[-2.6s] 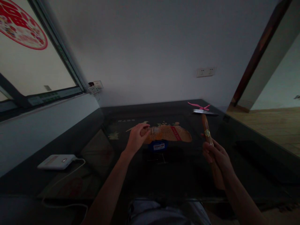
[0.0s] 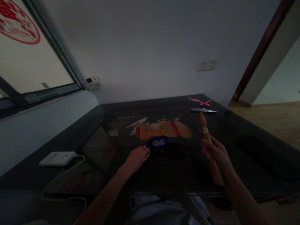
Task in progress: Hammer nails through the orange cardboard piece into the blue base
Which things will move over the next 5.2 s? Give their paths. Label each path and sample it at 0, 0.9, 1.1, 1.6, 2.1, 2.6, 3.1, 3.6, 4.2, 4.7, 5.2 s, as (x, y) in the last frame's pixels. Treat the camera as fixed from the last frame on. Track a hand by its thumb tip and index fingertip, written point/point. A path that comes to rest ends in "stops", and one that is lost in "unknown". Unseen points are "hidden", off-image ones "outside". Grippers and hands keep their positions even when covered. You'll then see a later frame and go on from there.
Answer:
small metal nail: hidden (157, 153) (152, 142) (156, 124) (156, 125) (156, 127) stops
left hand: (148, 155)/(148, 156) (153, 154)/(151, 153) (149, 139)/(147, 138) (156, 124)/(156, 119) (155, 127)/(156, 122) (156, 128)/(156, 126) stops

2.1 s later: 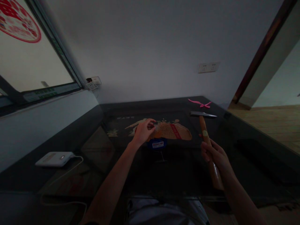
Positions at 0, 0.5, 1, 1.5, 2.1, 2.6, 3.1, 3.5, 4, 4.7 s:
wooden-handled hammer: (205, 134) (205, 134) (204, 134) (205, 134) (204, 134) (204, 134) (204, 134) (204, 134) (200, 126) (176, 127)
left hand: (155, 128)/(156, 123) (155, 129)/(156, 127) stops
right hand: (202, 142)/(199, 136) (201, 141)/(199, 137) (201, 142)/(198, 137) (201, 142)/(198, 137) (200, 141)/(198, 137) (200, 142)/(198, 137) (200, 142)/(198, 137) (200, 142)/(198, 137) (196, 137)/(194, 130) (181, 140)/(175, 135)

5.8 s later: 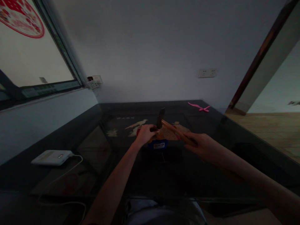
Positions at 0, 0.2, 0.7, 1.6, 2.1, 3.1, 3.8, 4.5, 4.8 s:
wooden-handled hammer: (180, 133) (181, 131) (179, 133) (185, 132) (207, 130) (205, 132) stops
small metal nail: (162, 162) (162, 162) (162, 162) (162, 162) (162, 162) hidden (161, 124) (160, 129) (160, 128)
left hand: (158, 131)/(158, 131) (158, 131)/(159, 130) (158, 132)/(159, 130) (158, 130)/(159, 130) (152, 126)/(153, 119) (163, 153)/(160, 156) (161, 122)/(161, 122) (160, 128)/(159, 127) (160, 128)/(159, 128)
right hand: (187, 144)/(179, 137) (186, 143)/(179, 135) (186, 145)/(179, 139) (188, 144)/(182, 136) (204, 139)/(200, 132) (203, 140)/(199, 134) (203, 140)/(199, 135) stops

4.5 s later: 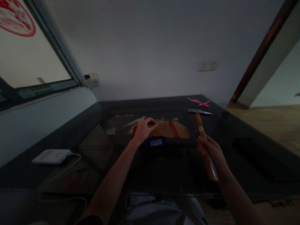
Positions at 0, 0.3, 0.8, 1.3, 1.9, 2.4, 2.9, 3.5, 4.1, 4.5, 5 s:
wooden-handled hammer: (201, 129) (201, 129) (189, 121) (177, 126) (177, 125) (177, 130) (179, 127) (203, 131) (206, 133) (198, 132) (173, 126)
left hand: (157, 125)/(156, 125) (157, 126)/(156, 125) (157, 126)/(156, 126) (157, 127)/(156, 126) (157, 127)/(156, 126) (157, 127)/(156, 126) (157, 127)/(157, 127) (150, 120)/(151, 117) (154, 126)/(155, 125) (154, 126)/(154, 126) (154, 128)/(152, 123)
right hand: (198, 137)/(195, 131) (197, 137)/(194, 132) (190, 134)/(186, 124) (182, 139)/(176, 133) (182, 139)/(174, 134) (184, 142)/(176, 135) (184, 141)/(177, 133) (200, 143)/(199, 134) (202, 143)/(200, 135) (196, 142)/(194, 133) (179, 139)/(171, 131)

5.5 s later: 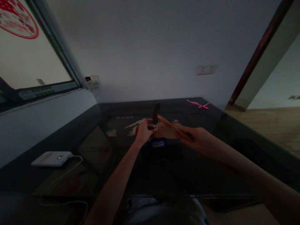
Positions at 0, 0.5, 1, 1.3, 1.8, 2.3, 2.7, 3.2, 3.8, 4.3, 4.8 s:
wooden-handled hammer: (175, 129) (175, 127) (175, 127) (174, 129) (173, 128) (170, 129) (170, 132) (170, 129) (166, 129) (168, 127) (188, 128)
left hand: (157, 130)/(154, 121) (156, 129)/(153, 122) (154, 128)/(153, 127) (154, 128)/(153, 128) (152, 129)/(151, 124) (151, 129)/(151, 128) (150, 129)/(150, 129) (150, 130)/(150, 128) (149, 129)/(149, 130) (149, 129)/(149, 130) (146, 126)/(146, 120)
right hand: (182, 140)/(174, 135) (181, 139)/(174, 133) (181, 140)/(173, 133) (181, 141)/(173, 134) (180, 140)/(172, 133) (177, 142)/(170, 135) (177, 143)/(170, 138) (176, 141)/(169, 135) (173, 141)/(167, 137) (176, 139)/(167, 132) (191, 141)/(187, 130)

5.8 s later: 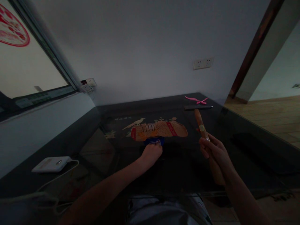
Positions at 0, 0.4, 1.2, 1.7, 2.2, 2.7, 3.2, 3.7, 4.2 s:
wooden-handled hammer: (202, 128) (201, 129) (199, 130) (198, 131) (188, 123) (177, 124) (175, 131) (176, 127) (176, 127)
small metal nail: hidden (165, 153) (155, 125) (156, 126) stops
left hand: (157, 149)/(158, 150) (162, 155)/(167, 152) (155, 124)/(154, 124) (155, 126)/(156, 125) (156, 127)/(156, 126) stops
right hand: (200, 137)/(197, 131) (199, 138)/(196, 131) (197, 139)/(193, 132) (196, 139)/(193, 133) (189, 137)/(186, 126) (181, 140)/(175, 130) (183, 143)/(174, 134) stops

